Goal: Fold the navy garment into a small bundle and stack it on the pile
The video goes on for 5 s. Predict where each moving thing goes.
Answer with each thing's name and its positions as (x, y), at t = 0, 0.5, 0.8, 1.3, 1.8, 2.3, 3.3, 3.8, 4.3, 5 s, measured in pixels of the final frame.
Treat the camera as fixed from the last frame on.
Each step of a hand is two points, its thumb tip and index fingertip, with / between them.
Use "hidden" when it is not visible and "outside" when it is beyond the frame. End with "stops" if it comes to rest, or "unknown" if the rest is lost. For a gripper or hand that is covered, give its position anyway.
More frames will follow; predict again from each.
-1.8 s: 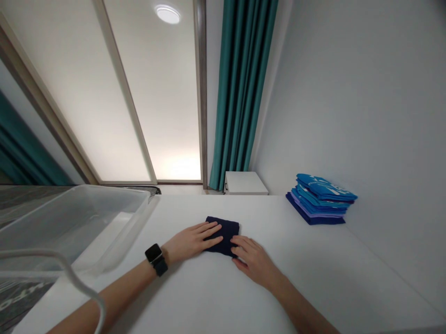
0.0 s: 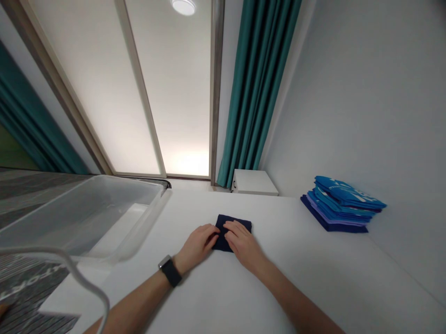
navy folded garment: (231, 234) (231, 234) (231, 234) (231, 234) (234, 232) (233, 233) (239, 251) (244, 231) stops
left hand: (217, 237)/(221, 235) (221, 249)/(220, 246) (224, 246)/(228, 222) (222, 251)/(232, 228) (231, 244)/(237, 231) (222, 240)/(233, 233) (224, 242)/(231, 232) (237, 221)/(234, 217) (225, 219)/(224, 208) (238, 230)/(241, 216)
right hand: (228, 237)/(223, 239) (238, 254)/(230, 231) (239, 247)/(230, 230) (244, 251)/(234, 232) (246, 249)/(236, 233) (245, 245)/(235, 238) (239, 229)/(233, 230) (251, 216)/(250, 211) (254, 220)/(257, 208) (252, 220)/(249, 209)

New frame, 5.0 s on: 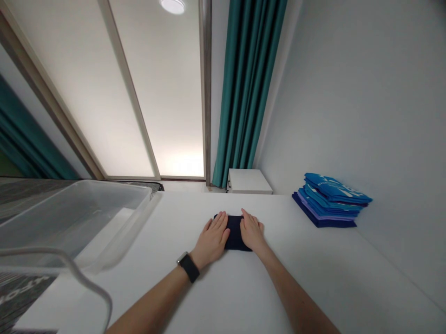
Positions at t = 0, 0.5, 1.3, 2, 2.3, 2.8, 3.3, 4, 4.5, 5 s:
navy folded garment: (233, 232) (231, 231) (234, 233) (252, 216) (299, 191) (337, 171) (336, 175) (330, 180) stops
left hand: (228, 231)/(231, 217) (220, 223)/(216, 211) (225, 221)/(227, 217) (241, 209)/(241, 206) (286, 184)/(285, 187) (328, 165)/(323, 169) (330, 173)/(313, 161) (326, 177)/(323, 171) (326, 173)/(318, 170) (325, 171)/(320, 167)
right hand: (242, 220)/(239, 209) (242, 218)/(242, 210) (247, 216)/(249, 206) (261, 209)/(258, 205) (307, 185)/(302, 183) (355, 172)/(353, 167) (351, 176)/(343, 172) (327, 176)/(320, 172) (338, 173)/(334, 172) (334, 175)/(335, 173)

